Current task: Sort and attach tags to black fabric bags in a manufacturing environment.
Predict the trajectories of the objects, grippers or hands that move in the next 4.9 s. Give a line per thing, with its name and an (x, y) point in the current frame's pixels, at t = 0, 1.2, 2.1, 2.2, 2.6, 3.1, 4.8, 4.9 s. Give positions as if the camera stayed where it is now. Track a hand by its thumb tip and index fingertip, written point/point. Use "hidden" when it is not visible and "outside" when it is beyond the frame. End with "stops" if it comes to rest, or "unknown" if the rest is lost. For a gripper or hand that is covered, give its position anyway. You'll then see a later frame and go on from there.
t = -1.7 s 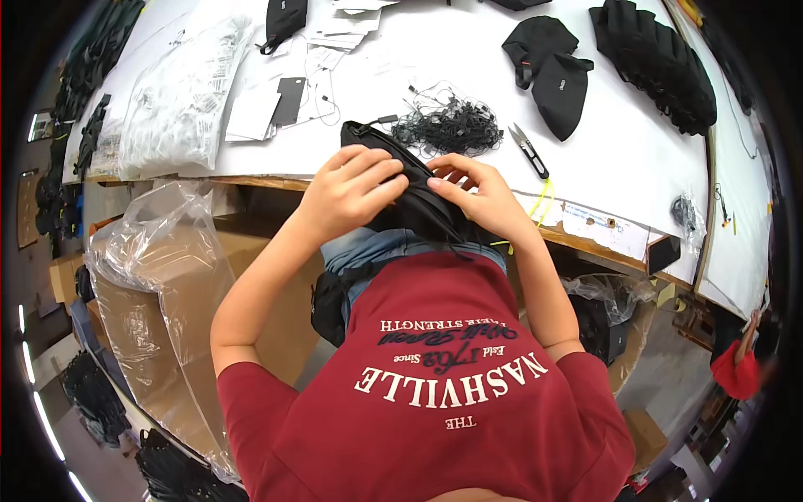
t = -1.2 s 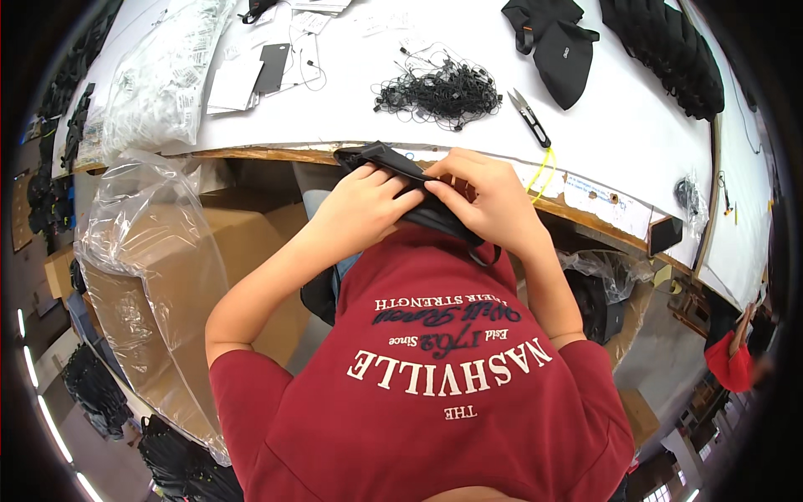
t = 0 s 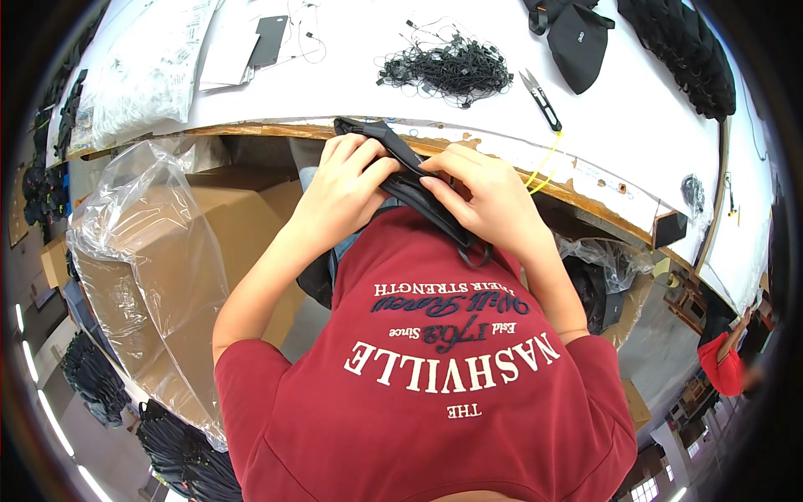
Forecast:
black zippered fabric pouch: (408, 179) (391, 209) (385, 198) (392, 197) (385, 192) (392, 198) (427, 195) (428, 198)
black and white hang tag: hidden (486, 192) (569, 124) (561, 100) (501, 86) (458, 92) hidden hidden
left hand: (380, 187)/(396, 166) (365, 237)/(366, 226) (358, 234)/(346, 212) (368, 235)/(355, 214) (369, 228)/(359, 207) (364, 230)/(364, 209) (406, 199)/(414, 184) (406, 201)/(414, 186)
right hand: (429, 185)/(432, 172) (465, 218)/(461, 192) (586, 125)/(572, 120) (569, 100)/(549, 91) (497, 72)/(483, 75) (471, 70)/(452, 83) (442, 187)/(448, 183) (442, 186)/(448, 182)

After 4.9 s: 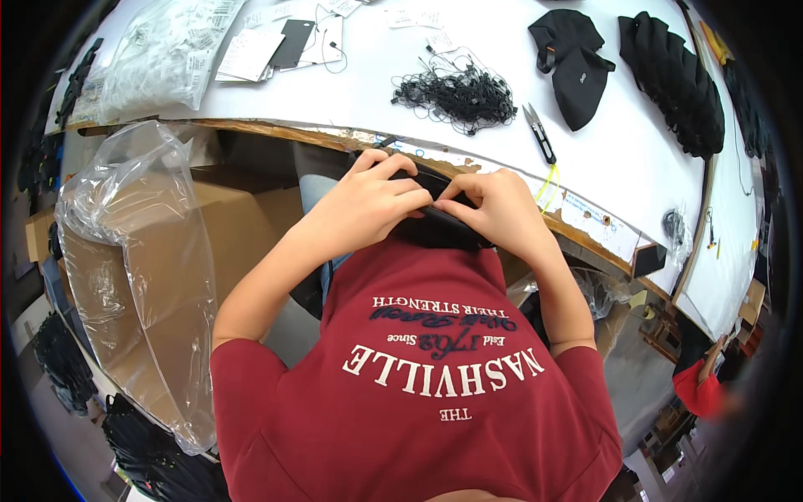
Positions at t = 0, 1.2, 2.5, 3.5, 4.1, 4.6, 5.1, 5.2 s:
black zippered fabric pouch: (429, 216) (471, 152) (492, 121) (424, 104) (485, 178) (469, 198) (426, 124) (419, 121)
left hand: (408, 216)/(418, 202) (402, 42)/(394, 20) (426, 107)/(404, 65) (410, 107)/(411, 88) (471, 177)/(477, 155) (484, 124)/(499, 120) (416, 30)/(436, 37) (413, 31)/(430, 32)
right hand: (444, 206)/(449, 202) (491, 170)/(496, 170) (522, 144)/(517, 142) (480, 160)/(482, 177) (536, 140)/(544, 133) (512, 149)/(517, 141) (444, 219)/(442, 205) (439, 225)/(438, 212)

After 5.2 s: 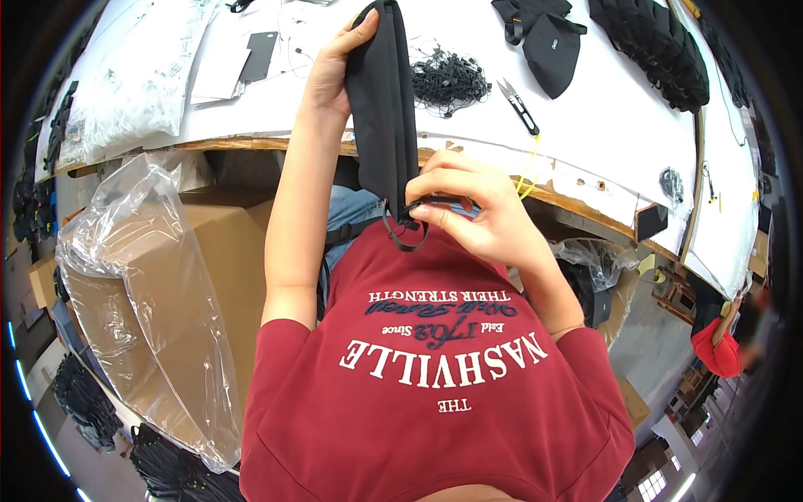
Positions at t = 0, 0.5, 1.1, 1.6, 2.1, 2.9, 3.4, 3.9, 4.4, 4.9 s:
black zippered fabric pouch: (381, 110) (386, 111) (437, 158) (431, 167) (618, 111) (589, 119) (590, 132) stops
thin black tag string: hidden hidden hidden hidden hidden (373, 94) (423, 148) (485, 86) (525, 123) (515, 109)
left hand: (371, 23)/(388, 21) (369, 22)/(385, 23) (389, 153)/(389, 85) (386, 161)/(387, 139) (353, 162)/(380, 145) (369, 101)/(361, 98) (404, 184)/(399, 181) (449, 106)/(452, 97) (336, 39)/(320, 19) (239, 65)/(194, 50)
right hand: (422, 213)/(419, 199) (423, 208)/(425, 194) (501, 143)/(480, 137) (489, 190)/(484, 145) (624, 148)/(636, 130) (579, 142)/(588, 129) (442, 103)/(424, 113) (492, 82)/(480, 98) (526, 124)/(517, 139) (525, 108)/(510, 120)

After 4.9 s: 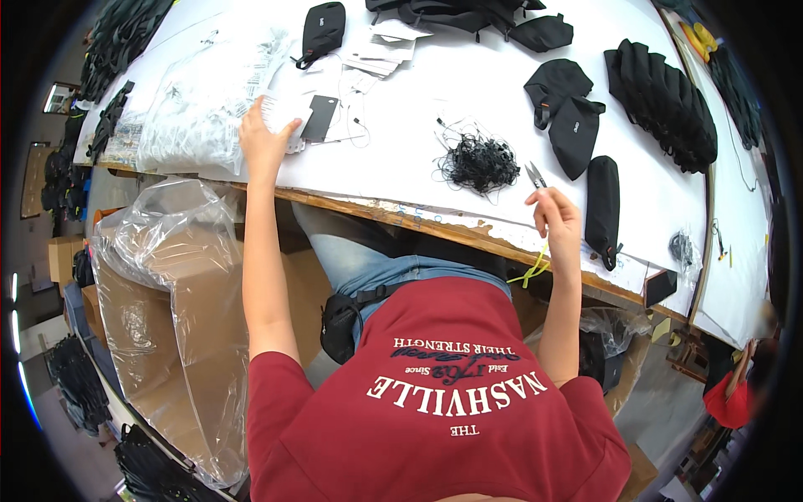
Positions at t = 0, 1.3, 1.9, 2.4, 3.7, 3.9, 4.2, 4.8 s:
black zippered fabric pouch: (556, 83) (556, 83) (556, 83) (556, 83) (514, 149) (517, 155) stops
black and white hang tag: (281, 123) (452, 217) (451, 254) (519, 204) (509, 202) (508, 202) (510, 200) (501, 222)
thin black tag string: (537, 192) (485, 196) (465, 232) (526, 211) (497, 186) (501, 194) (506, 202) (514, 203)
left hand: (298, 121)/(257, 98) (458, 221)/(462, 207) (461, 228)/(459, 229) (534, 144)/(526, 137) (484, 178)/(481, 175) (474, 174)/(475, 170) (488, 193)/(487, 188) (503, 208)/(500, 207)
right hand: (546, 191)/(532, 201) (489, 206)/(491, 205) (470, 239)/(472, 234) (529, 213)/(520, 212) (509, 210)/(512, 203) (525, 209)/(527, 205) (535, 210)/(533, 202) (525, 199)/(523, 194)

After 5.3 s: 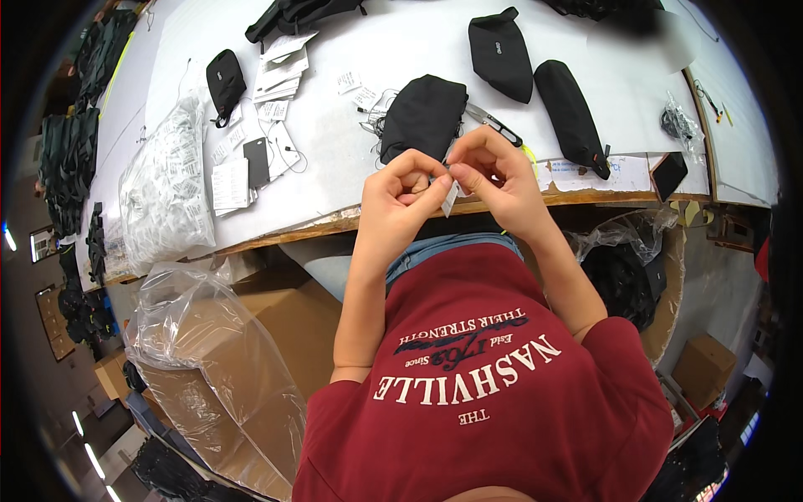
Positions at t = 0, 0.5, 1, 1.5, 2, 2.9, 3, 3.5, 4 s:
black zippered fabric pouch: (424, 117) (424, 117) (441, 139) (421, 155) (423, 200) (392, 231) (377, 229) (392, 284) (393, 276)
black and white hang tag: (450, 193) (475, 171) (507, 195) (441, 257) (448, 253) (459, 247) (451, 251) (527, 215) (409, 144)
thin black tag string: (448, 168) (460, 188) hidden hidden hidden hidden hidden hidden (428, 193)
left hand: (448, 179)/(443, 181) (462, 192)/(456, 192) (498, 245)/(502, 238) (403, 195)/(420, 170) (398, 211)/(408, 188) (380, 272)/(366, 264) (360, 265)/(347, 258) (378, 315)/(362, 307) (385, 316)/(368, 307)
right hand: (456, 169)/(457, 161) (516, 126)/(503, 127) (474, 141)/(456, 145) (460, 177)/(472, 167) (451, 193)/(465, 185) (462, 215)/(428, 217) (460, 265)/(431, 238) (546, 189)/(500, 180) (417, 123)/(405, 138)

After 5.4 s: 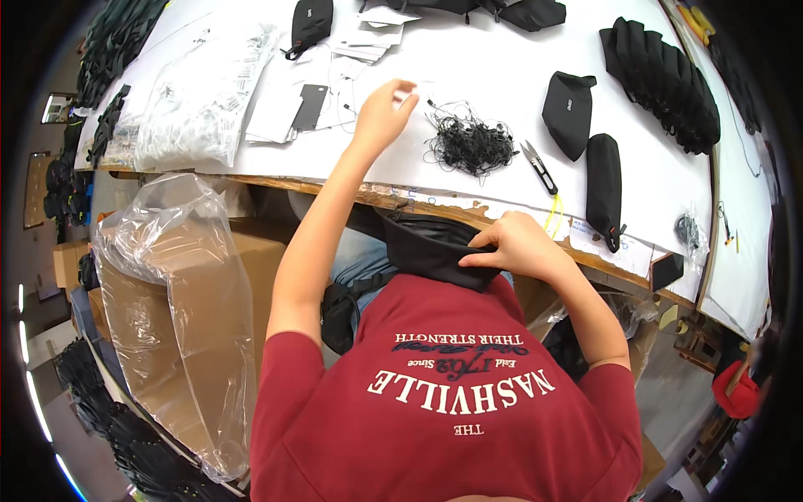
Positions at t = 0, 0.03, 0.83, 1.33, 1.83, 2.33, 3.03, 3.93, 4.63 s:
black zippered fabric pouch: (437, 248) (436, 249) (426, 141) (407, 151) (446, 182) (447, 195) (427, 184) (423, 172) (413, 141)
left hand: (427, 116)/(421, 113) (430, 101)/(422, 97) (390, 163)/(391, 139) (401, 148)/(408, 137) (445, 191)/(447, 164) (453, 193)/(455, 172) (411, 109)/(432, 112) (346, 125)/(408, 116) (406, 156)/(420, 145)
right hand: (468, 267)/(478, 254) (469, 267)/(479, 255) (469, 202)/(472, 178) (471, 196)/(469, 195) (507, 150)/(516, 126) (496, 159)/(500, 151) (460, 213)/(459, 203) (459, 200)/(464, 196) (448, 216)/(449, 208)

